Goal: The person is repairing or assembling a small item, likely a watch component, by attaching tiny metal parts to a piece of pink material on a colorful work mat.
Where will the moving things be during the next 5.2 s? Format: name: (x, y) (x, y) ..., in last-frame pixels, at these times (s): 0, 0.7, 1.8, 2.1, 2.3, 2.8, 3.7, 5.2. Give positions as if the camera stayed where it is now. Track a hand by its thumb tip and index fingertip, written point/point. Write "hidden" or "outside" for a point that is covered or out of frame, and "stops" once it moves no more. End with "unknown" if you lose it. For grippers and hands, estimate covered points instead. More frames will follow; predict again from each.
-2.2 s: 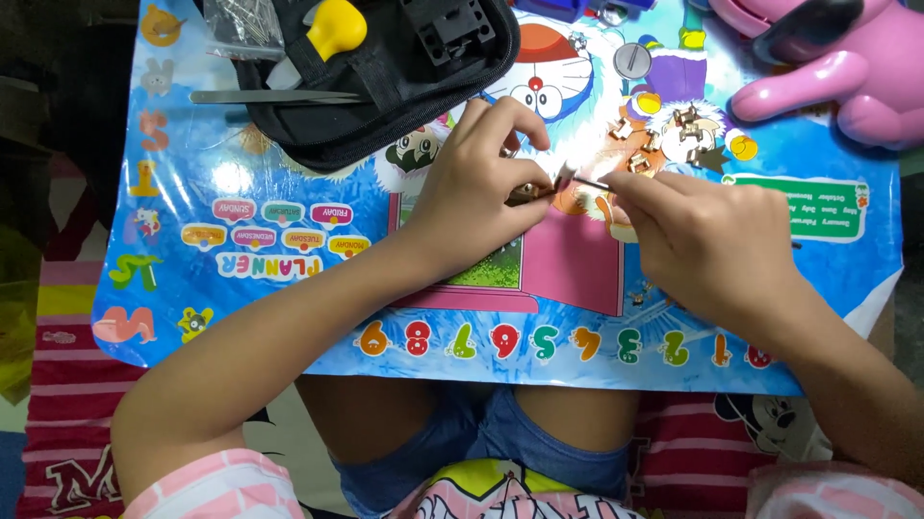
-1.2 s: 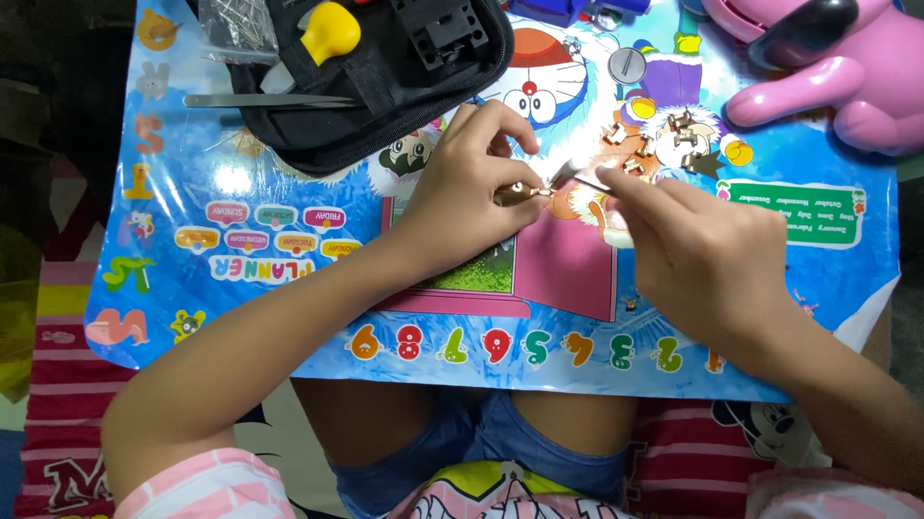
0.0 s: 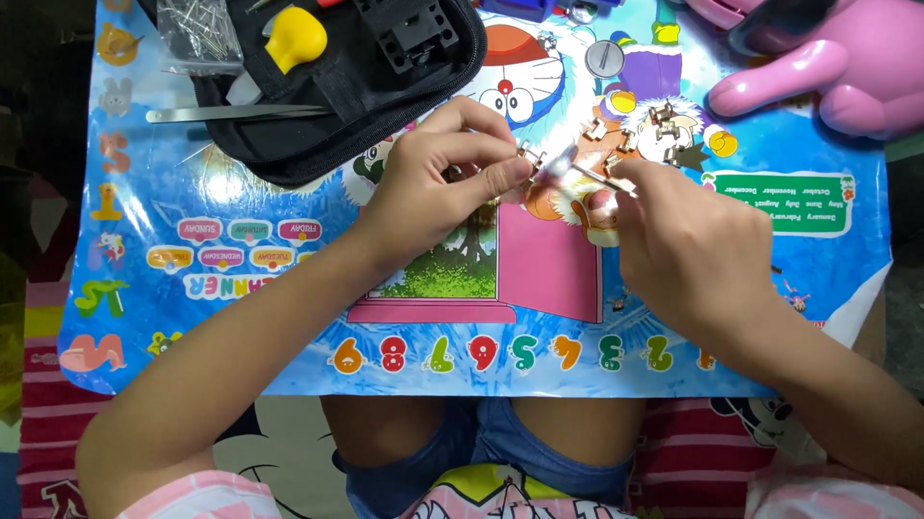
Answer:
small metal hammer: (595, 176) (581, 145) stops
gold wristwatch: (465, 173) (499, 219) (510, 219) (507, 214) (507, 211) (506, 216) (511, 214) (502, 176)
left hand: (527, 179)/(528, 180) (545, 236)/(552, 226) (539, 221)/(527, 222) (531, 217)/(529, 213) (533, 213)/(535, 204) (531, 219)/(532, 212) (542, 219)/(538, 214) (497, 171)/(463, 148)
right hand: (620, 191)/(626, 165) (561, 241)/(560, 223) (684, 127)/(700, 87) (700, 95)/(681, 89) (652, 146)/(624, 118) (653, 133)/(624, 111) (615, 191)/(618, 183) (556, 258)/(538, 257)

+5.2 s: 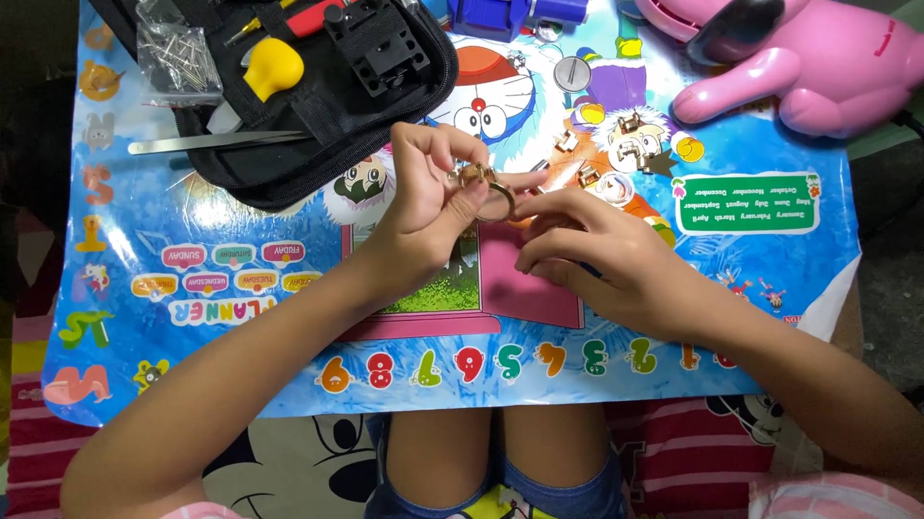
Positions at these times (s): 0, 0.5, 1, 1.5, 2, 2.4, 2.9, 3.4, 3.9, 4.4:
gold wristwatch: (488, 196) (508, 207) (512, 203) (532, 201) (512, 198) (508, 202) (495, 211) stops
small gold watch link: hidden hidden hidden hidden (546, 200) (553, 206) (540, 217) (546, 224) stops
left hand: (483, 191)/(448, 170) (513, 207)/(542, 191) (529, 200)/(561, 185) (516, 182)/(548, 176) (528, 214)/(535, 181) (526, 213)/(503, 196) (528, 221)/(491, 196) (527, 222)/(490, 194) (525, 223)/(488, 203) (524, 227)/(488, 203)
right hand: (545, 272)/(527, 273) (545, 262)/(531, 266) (547, 245)/(529, 251) (554, 222)/(543, 225) (558, 223)/(539, 227) (574, 203)/(553, 196) (562, 211)/(544, 210) (554, 224)/(552, 203) (554, 223)/(550, 221) (549, 222)/(551, 220)

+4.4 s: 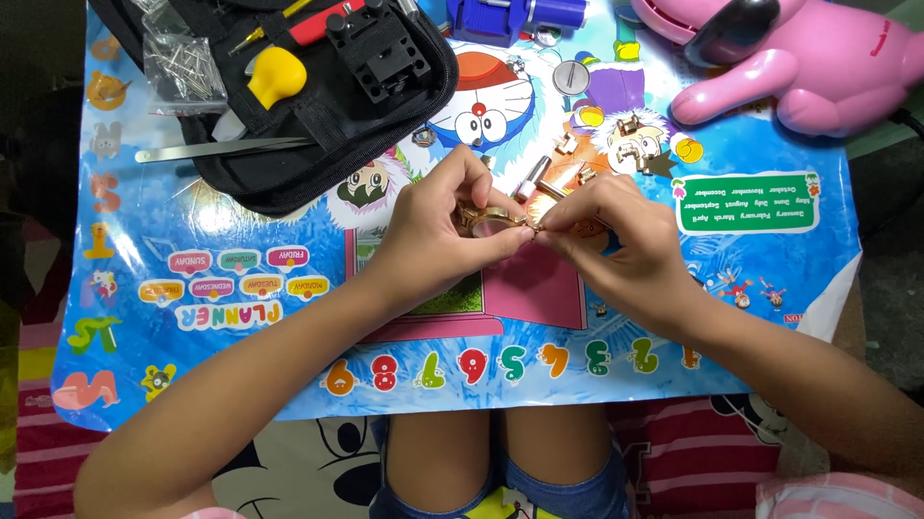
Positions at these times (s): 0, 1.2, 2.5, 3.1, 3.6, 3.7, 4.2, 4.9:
small gold watch link: (536, 228) (540, 234) (542, 237) stops
left hand: (520, 230)/(483, 207) (525, 236)/(472, 219) (526, 246)/(472, 212) stops
right hand: (544, 225)/(546, 223) (541, 229)/(555, 239) (595, 122)/(594, 102) (592, 135)/(585, 124) (634, 86)/(625, 80) (607, 110)/(604, 92) (724, 13)/outside (600, 125)/(608, 106)

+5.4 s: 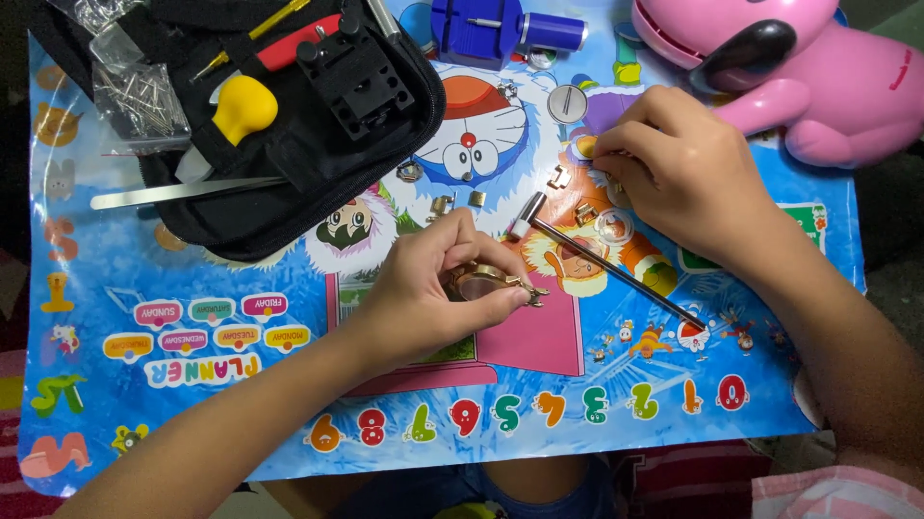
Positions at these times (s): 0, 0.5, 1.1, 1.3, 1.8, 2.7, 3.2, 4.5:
gold wristwatch: (484, 283) (482, 286) (481, 288) (478, 288) (477, 286) (452, 252) (447, 253) (468, 281)
small gold watch link: (537, 297) (535, 298) (535, 301) (534, 301) (534, 299) (507, 246) (500, 245) hidden
left hand: (518, 303)/(454, 271) (513, 307)/(452, 275) (517, 308)/(452, 281) (517, 309)/(452, 280) (514, 306)/(449, 279) (487, 261)/(424, 253) (484, 260)/(422, 252) (507, 289)/(442, 284)
right hand: (606, 157)/(607, 152) (617, 162)/(612, 177) (611, 256)/(602, 273) (601, 277)/(602, 290) (569, 277)/(560, 276) (537, 259)/(536, 258) (549, 265)/(538, 257) (559, 270)/(549, 252)

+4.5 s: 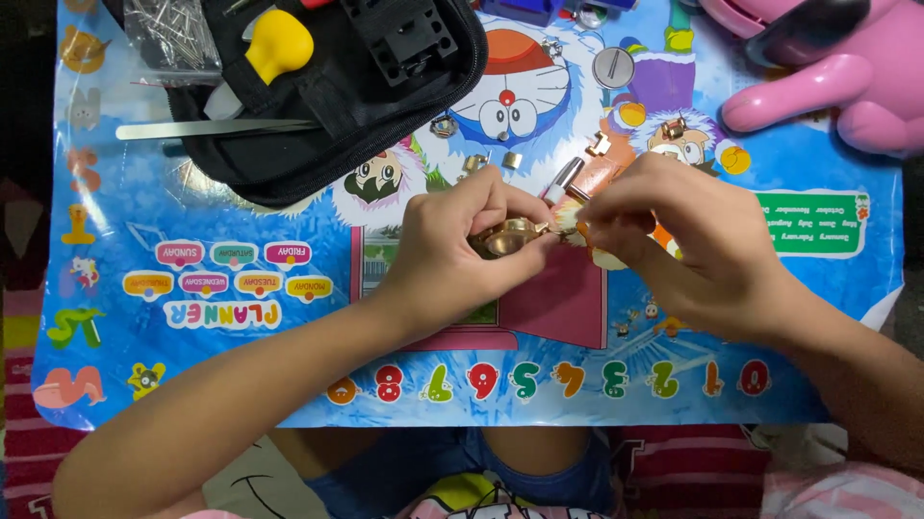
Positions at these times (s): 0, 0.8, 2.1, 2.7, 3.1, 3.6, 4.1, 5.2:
right hand: (599, 236)/(594, 215) (568, 239)/(567, 210) (570, 230)/(610, 221) (579, 228)/(569, 218) (558, 249)/(555, 205) (567, 235)/(554, 225) (568, 233)/(557, 217) (594, 227)/(591, 215)

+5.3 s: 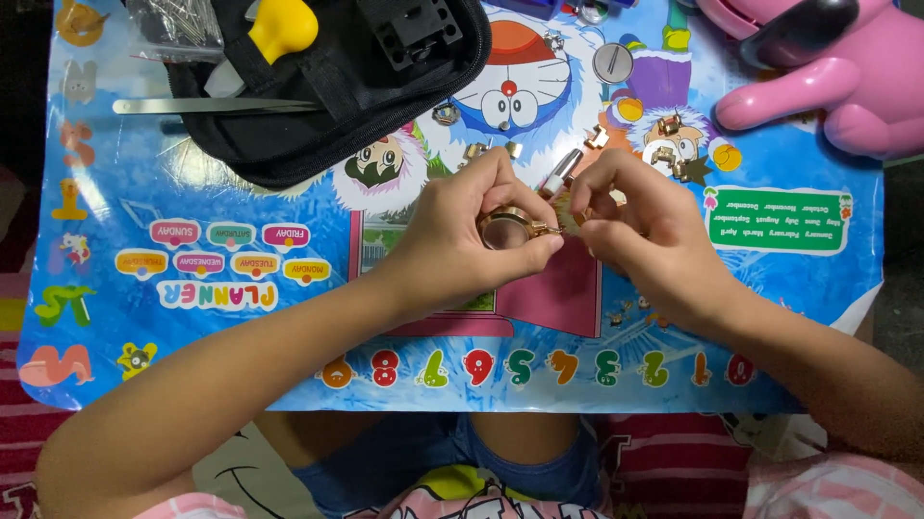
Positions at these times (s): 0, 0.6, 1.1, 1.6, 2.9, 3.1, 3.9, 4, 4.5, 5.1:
gold wristwatch: (508, 228) (525, 245) (527, 254) (518, 246) (500, 225) (501, 224) (494, 220) stops
left hand: (551, 250)/(494, 218) (555, 272)/(523, 238) (554, 278)/(521, 245) (550, 259)/(555, 240) (547, 227)/(553, 230) (547, 227)/(550, 230) (540, 219)/(547, 222) stops
right hand: (592, 240)/(582, 212) (586, 254)/(566, 237) (586, 259)/(580, 243) (587, 258)/(576, 233) (611, 241)/(640, 217) (599, 232)/(636, 216) (573, 236)/(563, 221) (571, 241)/(563, 222) (583, 232)/(568, 213) (579, 242)/(567, 232)

